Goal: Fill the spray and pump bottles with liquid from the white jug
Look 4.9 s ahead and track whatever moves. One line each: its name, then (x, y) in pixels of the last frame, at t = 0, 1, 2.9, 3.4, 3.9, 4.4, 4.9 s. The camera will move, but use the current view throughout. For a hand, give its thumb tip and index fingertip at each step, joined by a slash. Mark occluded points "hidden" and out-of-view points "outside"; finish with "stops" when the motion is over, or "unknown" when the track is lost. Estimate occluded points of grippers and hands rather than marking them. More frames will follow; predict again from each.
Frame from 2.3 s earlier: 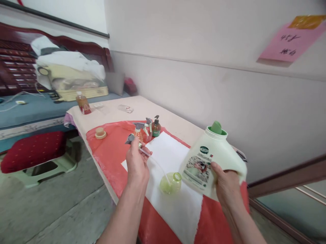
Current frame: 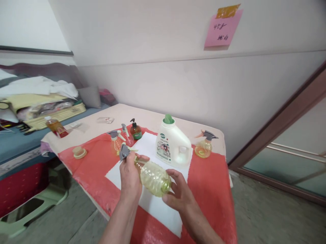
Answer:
yellow ribbed spray bottle: (154, 178) (156, 182) (218, 158) stops
gray trigger spray head: (125, 152) (129, 153) (229, 142) stops
yellow ribbed spray bottle: (117, 146) (117, 146) (117, 146) (116, 146) (146, 163) (163, 199) (158, 194)
gray trigger spray head: (114, 134) (114, 134) (114, 134) (114, 134) (149, 144) (158, 158) (136, 150)
left hand: (136, 152)/(140, 157) (137, 153)/(141, 158) (139, 150)/(145, 155) (137, 154)/(138, 154) (101, 150)/(111, 154) (162, 164)/(164, 162) (143, 153)/(144, 160)
right hand: (165, 192)/(168, 174) (166, 190)/(164, 178) (171, 197)/(175, 183) (119, 157)/(110, 146) (123, 171)/(128, 157) (156, 200)/(158, 173) (170, 180)/(148, 190)

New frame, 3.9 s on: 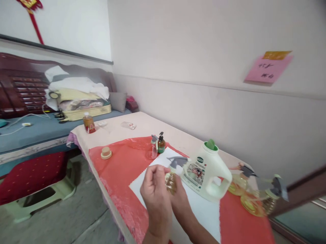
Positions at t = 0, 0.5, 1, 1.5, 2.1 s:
yellow ribbed spray bottle: (171, 182) (196, 235) (189, 226) (194, 227) (189, 207)
gray trigger spray head: (178, 162) (190, 181) (168, 166) (169, 167) (109, 160)
left hand: (160, 165)/(164, 170) (225, 199)/(219, 195) (196, 178)/(196, 186) (197, 179)/(198, 189) (134, 161)/(135, 167)
right hand: (163, 189)/(166, 174) (209, 240)/(202, 203) (224, 219)/(196, 223) (228, 216)/(203, 212) (201, 229)/(204, 201)

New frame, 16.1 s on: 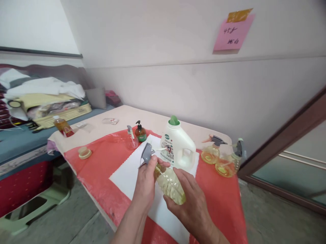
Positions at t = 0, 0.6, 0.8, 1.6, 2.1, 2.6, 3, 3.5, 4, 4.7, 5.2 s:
yellow ribbed spray bottle: (170, 184) (178, 204) (176, 204) (157, 180) (158, 180) (157, 182) (191, 180) (212, 162) (209, 161) stops
gray trigger spray head: (148, 152) (154, 153) (151, 155) (127, 152) (130, 152) (131, 152) (188, 175) (227, 150) (210, 144) (211, 146) (211, 146)
left hand: (155, 156)/(160, 162) (162, 161)/(166, 168) (159, 160)/(162, 168) (139, 154)/(143, 160) (140, 154)/(143, 160) (140, 153)/(144, 160) (200, 189)/(188, 168) (181, 173)/(178, 167) (174, 168)/(175, 168) (146, 153)/(146, 154) (126, 126)/(127, 125)
right hand: (171, 192)/(174, 170) (175, 194)/(168, 179) (181, 180)/(171, 183) (169, 190)/(168, 172) (169, 190)/(169, 171) (169, 188)/(165, 180) (185, 181)/(195, 165) (213, 159)/(218, 158) (206, 161)/(219, 157) (264, 160)/(270, 151) (249, 157)/(245, 154)

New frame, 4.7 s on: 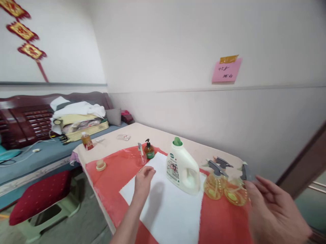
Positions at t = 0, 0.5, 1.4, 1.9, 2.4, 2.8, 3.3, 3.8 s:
pink clear spray bottle: (141, 158) (141, 158) (182, 200) (167, 201) (162, 227) (164, 210) (164, 224) (160, 207)
gray spray head with pale green trigger: (140, 146) (140, 146) (156, 164) (142, 170) (153, 177) (149, 175) (138, 169) (106, 172)
left hand: (154, 169)/(154, 170) (138, 143)/(139, 142) (168, 168)/(171, 168) (152, 167)/(153, 173) (166, 181)/(167, 191) (162, 175)/(163, 184) (149, 167)/(148, 174) (119, 162)/(120, 168)
right hand: (248, 183)/(259, 176) (238, 179)/(240, 177) (196, 192)/(177, 193) (166, 222)/(174, 193) (173, 220)/(158, 204) (167, 217)/(168, 198) (163, 238)/(160, 212) (158, 212)/(168, 193)

